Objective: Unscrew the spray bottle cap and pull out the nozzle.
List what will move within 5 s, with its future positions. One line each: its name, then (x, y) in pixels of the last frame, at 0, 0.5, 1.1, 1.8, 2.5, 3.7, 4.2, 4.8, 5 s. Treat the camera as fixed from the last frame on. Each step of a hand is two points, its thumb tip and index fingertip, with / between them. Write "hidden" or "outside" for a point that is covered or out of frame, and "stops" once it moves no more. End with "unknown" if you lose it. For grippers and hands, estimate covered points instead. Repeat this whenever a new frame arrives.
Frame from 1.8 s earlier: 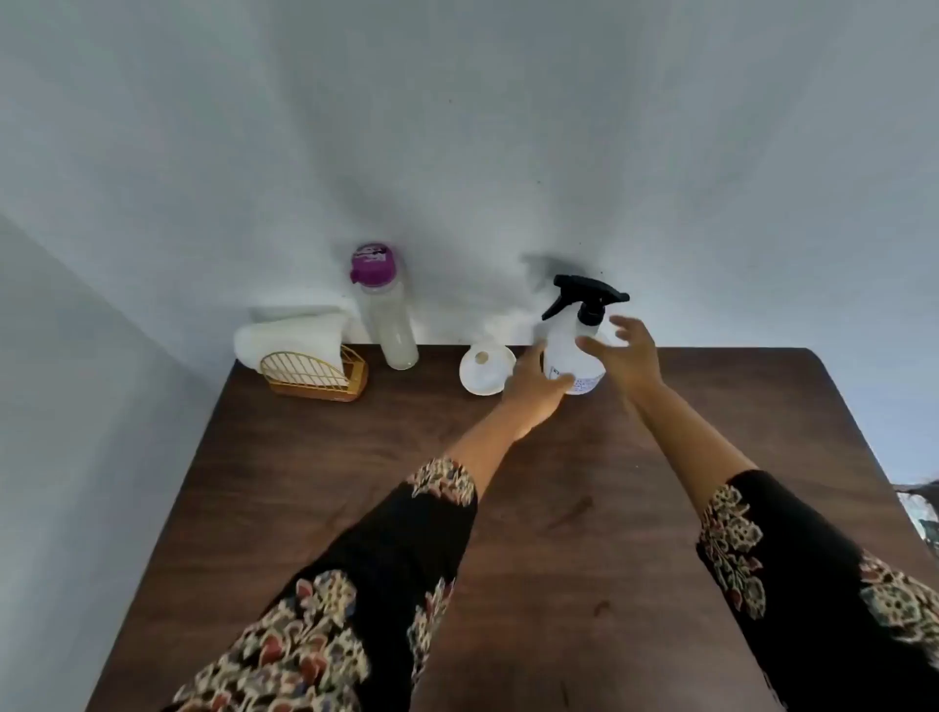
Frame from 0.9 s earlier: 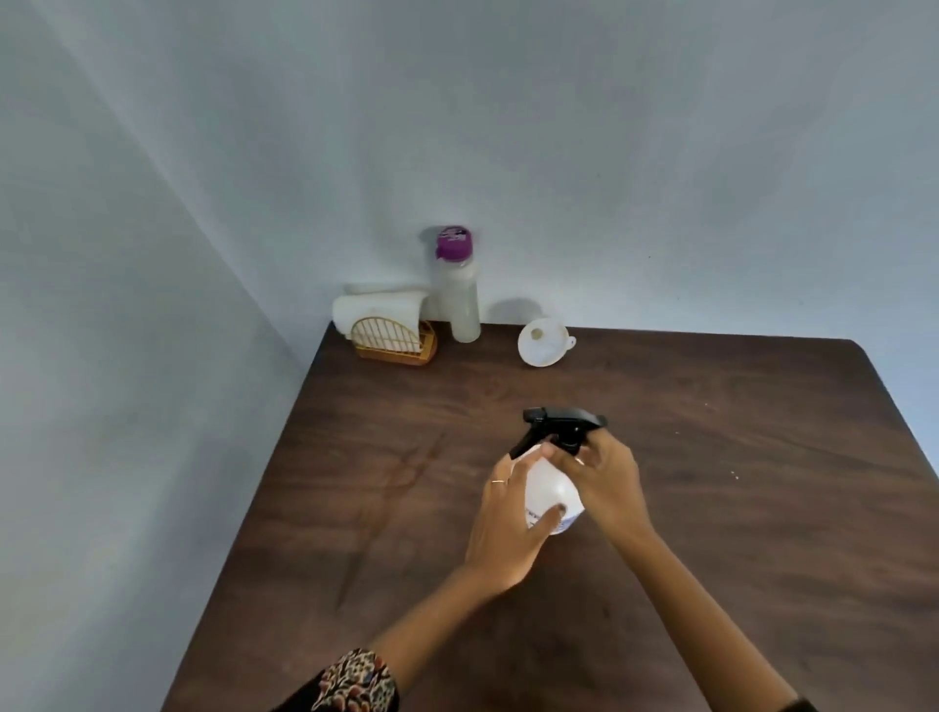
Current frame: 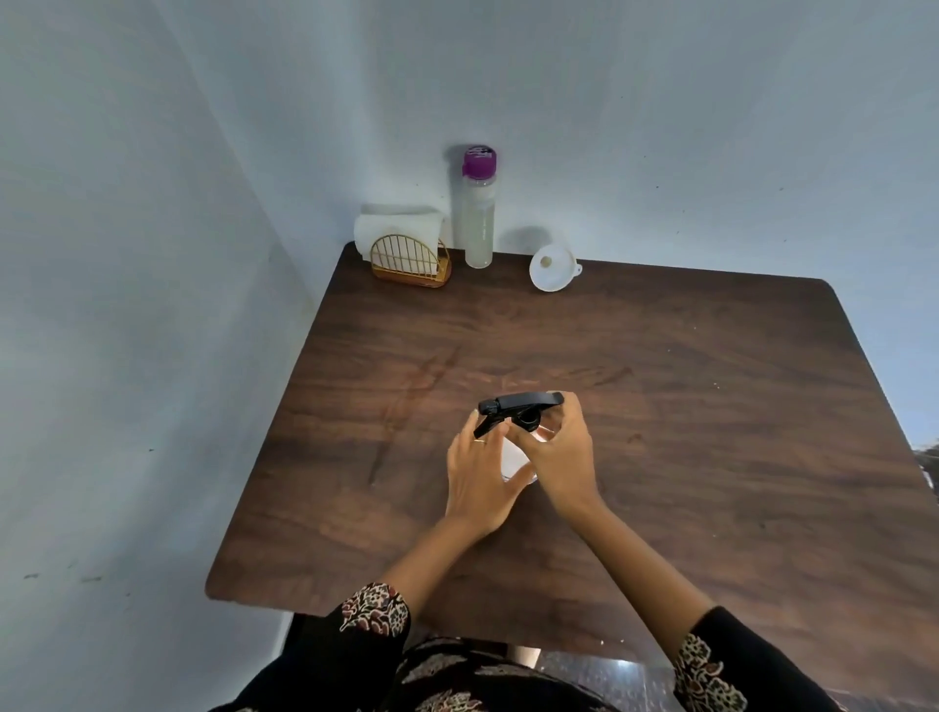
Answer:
white spray bottle body: (514, 460) (524, 460) (521, 462) (522, 455) (529, 446) (527, 445) (529, 446) (528, 446) (519, 447)
black spray nozzle with white tube: (521, 408) (520, 411) (521, 409) (522, 410) (526, 353) (695, 193) (593, 391) (575, 402) (576, 406)
left hand: (540, 456)/(511, 424) (532, 452)/(510, 408) (535, 452)/(514, 414) (531, 452)/(509, 420) (532, 453)/(508, 398) (532, 453)/(507, 400) (533, 454)/(509, 401) (535, 456)/(511, 403) (507, 464)/(508, 405)
right hand: (503, 423)/(531, 402) (515, 431)/(513, 405) (507, 433)/(522, 390) (515, 434)/(542, 379) (514, 388)/(552, 316) (676, 239)/(731, 182) (587, 408)/(608, 396) (573, 409)/(601, 386) (611, 380)/(615, 387)

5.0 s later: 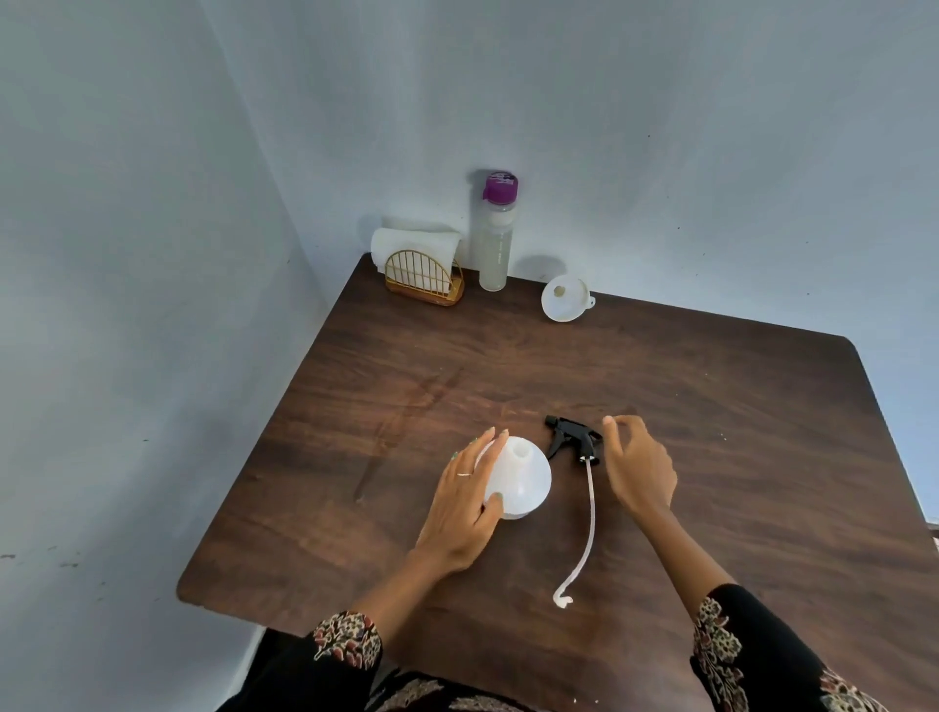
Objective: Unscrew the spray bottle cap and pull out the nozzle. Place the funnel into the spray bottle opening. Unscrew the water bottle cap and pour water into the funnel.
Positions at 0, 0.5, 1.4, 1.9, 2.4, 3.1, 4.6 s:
white funnel: (565, 298) (565, 298) (559, 308) (554, 351) (540, 399) (529, 422) hidden
left hand: (497, 492)/(505, 431) (508, 353)/(510, 333) (548, 327)/(533, 293) (517, 407)/(509, 367) (520, 466)/(507, 434) (517, 474)/(498, 441) (509, 240)/(483, 220)
right hand: (613, 417)/(618, 424) (601, 352)/(604, 339) (589, 297)/(581, 281) (581, 327)/(568, 319) (572, 375)/(558, 365) (544, 395)/(545, 378) (491, 209)/(492, 179)

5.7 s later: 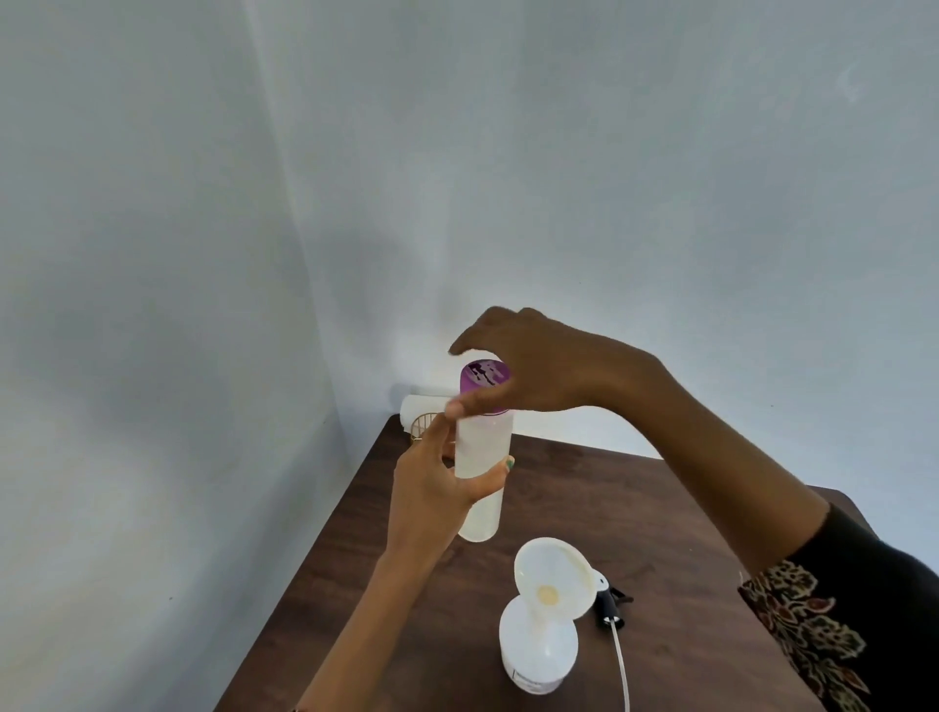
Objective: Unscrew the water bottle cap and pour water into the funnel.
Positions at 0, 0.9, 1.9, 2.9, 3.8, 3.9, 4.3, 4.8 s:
clear water bottle: (481, 467) (484, 483) (492, 469) (503, 463) (579, 441) (593, 442) (616, 511) (627, 531)
purple bottle cap: (486, 380) (491, 403) (516, 339) (654, 673) stops
left hand: (509, 460)/(472, 416) (514, 476)/(474, 429) (520, 476)/(484, 429) (530, 472)/(493, 437) (567, 479)/(534, 424) (550, 494)/(526, 463) (532, 540)/(532, 534) (528, 543)/(528, 535)
right hand: (444, 403)/(451, 358) (474, 430)/(456, 398) (501, 357)/(479, 321) (656, 631)/(666, 625) (541, 451)/(575, 413) (556, 455)/(589, 413) (603, 540)/(610, 484) (612, 554)/(606, 505)

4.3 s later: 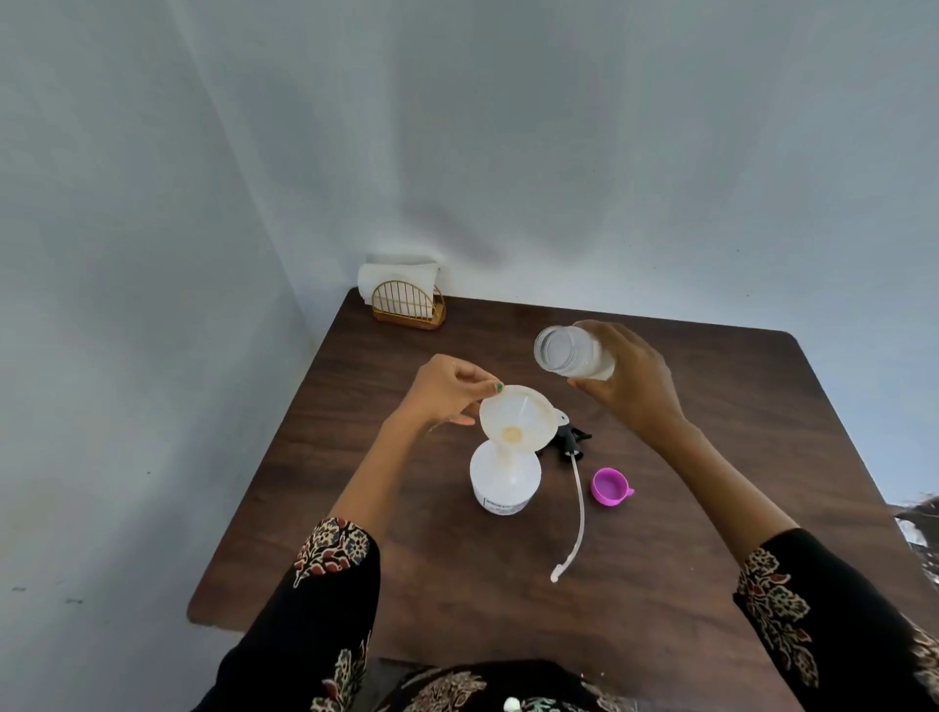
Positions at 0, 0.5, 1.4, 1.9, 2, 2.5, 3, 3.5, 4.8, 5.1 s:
clear water bottle: (582, 352) (592, 370) (601, 369) stops
right hand: (569, 381)/(577, 329) (577, 394)/(573, 350) (588, 402)/(578, 353) (587, 394)/(580, 345) (587, 395)/(581, 346) (606, 389)/(580, 344) (604, 393)/(581, 348) (605, 395)/(582, 348) (603, 389)/(580, 346) (601, 387)/(578, 345)

